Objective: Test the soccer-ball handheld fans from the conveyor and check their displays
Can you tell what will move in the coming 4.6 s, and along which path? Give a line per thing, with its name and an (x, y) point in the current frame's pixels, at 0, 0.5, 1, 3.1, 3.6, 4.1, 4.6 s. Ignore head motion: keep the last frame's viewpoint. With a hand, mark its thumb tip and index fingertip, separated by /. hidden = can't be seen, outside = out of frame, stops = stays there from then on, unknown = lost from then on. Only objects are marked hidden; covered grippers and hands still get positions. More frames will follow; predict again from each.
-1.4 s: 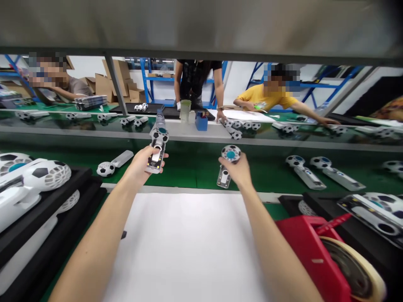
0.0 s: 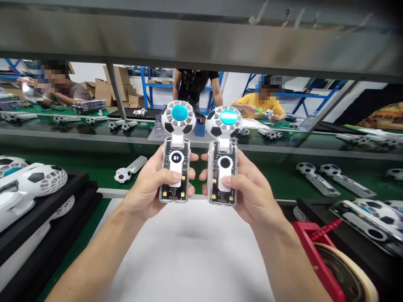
soccer-ball handheld fan: (176, 153) hidden hidden (112, 179) (150, 164) (156, 172) (156, 172)
soccer-ball handheld fan: (223, 155) (247, 152) hidden (218, 178) (222, 171) (235, 173) (235, 173)
soccer-ball handheld fan: (130, 169) (130, 169) (130, 169) (130, 169) (130, 169) (198, 173) (152, 179)
left hand: (186, 174)/(188, 152) (188, 175)/(186, 152) (177, 203)/(175, 176) (147, 170)/(141, 165) (156, 162)/(151, 158) (196, 180)/(191, 172) (153, 158)/(154, 155)
right hand: (218, 176)/(216, 151) (219, 175)/(219, 142) (204, 190)/(206, 155) (206, 165)/(211, 160) (208, 176)/(209, 169) (214, 169)/(212, 158) (179, 200)/(164, 176)

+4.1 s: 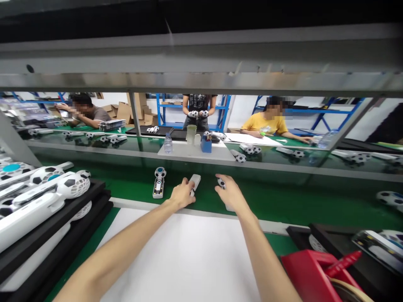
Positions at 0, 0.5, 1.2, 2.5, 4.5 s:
soccer-ball handheld fan: (191, 186) (149, 185) (118, 179) (150, 182) (207, 188)
soccer-ball handheld fan: hidden (84, 173) (84, 173) (84, 173) (129, 168)
left hand: (199, 196)/(195, 188) (157, 172)/(159, 169) (146, 154)/(165, 157) (166, 165)/(170, 170) (135, 165)/(133, 162)
right hand: (217, 186)/(216, 175) (178, 212)/(166, 188) (181, 199)/(166, 195) (176, 206)/(181, 175) (200, 183)/(205, 180)

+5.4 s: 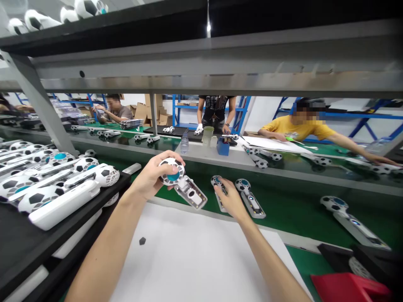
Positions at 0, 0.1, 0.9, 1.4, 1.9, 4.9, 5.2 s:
soccer-ball handheld fan: (220, 192) (391, 233) stops
soccer-ball handheld fan: (182, 182) (186, 191) (244, 162) (240, 170) (256, 171) (242, 191) (225, 193)
soccer-ball handheld fan: (130, 170) (130, 170) (130, 170) (177, 166) (189, 184) (189, 165) (191, 167)
left hand: (181, 169)/(180, 163) (182, 168)/(182, 160) (158, 172)/(155, 167) (181, 161)/(179, 157) (185, 171)/(182, 171) (203, 189)/(198, 165) (205, 191)/(200, 166)
right hand: (214, 185)/(213, 179) (210, 191)/(204, 183) (239, 184)/(248, 157) (244, 184)/(239, 158) (267, 198)/(257, 154) (228, 184)/(235, 181) (230, 202)/(234, 192)

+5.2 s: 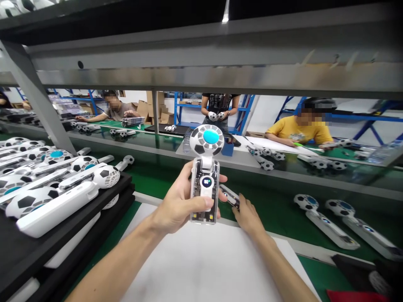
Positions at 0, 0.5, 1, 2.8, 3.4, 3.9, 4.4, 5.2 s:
soccer-ball handheld fan: (229, 195) (233, 195) (293, 207) stops
soccer-ball handheld fan: (206, 173) (175, 181) (127, 193) (245, 299) outside outside outside outside
right hand: (236, 205)/(240, 195) (242, 204)/(249, 208) (229, 197)/(219, 190) (291, 266)/(267, 261) outside outside outside outside

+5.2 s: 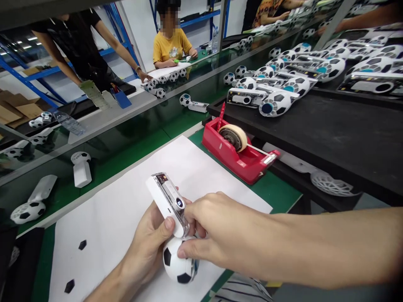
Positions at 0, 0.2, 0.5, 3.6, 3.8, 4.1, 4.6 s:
soccer-ball handheld fan: (174, 226) (178, 225) (180, 235) outside outside outside outside
left hand: (177, 212)/(183, 197) (182, 211)/(186, 204) (186, 239)/(192, 215) unknown
right hand: (177, 250)/(194, 243) (180, 239)/(196, 244) (187, 260)/(211, 263) outside outside outside outside

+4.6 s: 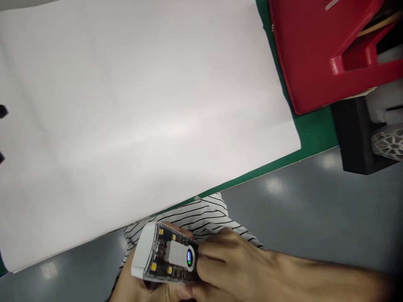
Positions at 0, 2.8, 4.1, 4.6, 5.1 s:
right hand: (193, 288)/(197, 278) outside unknown

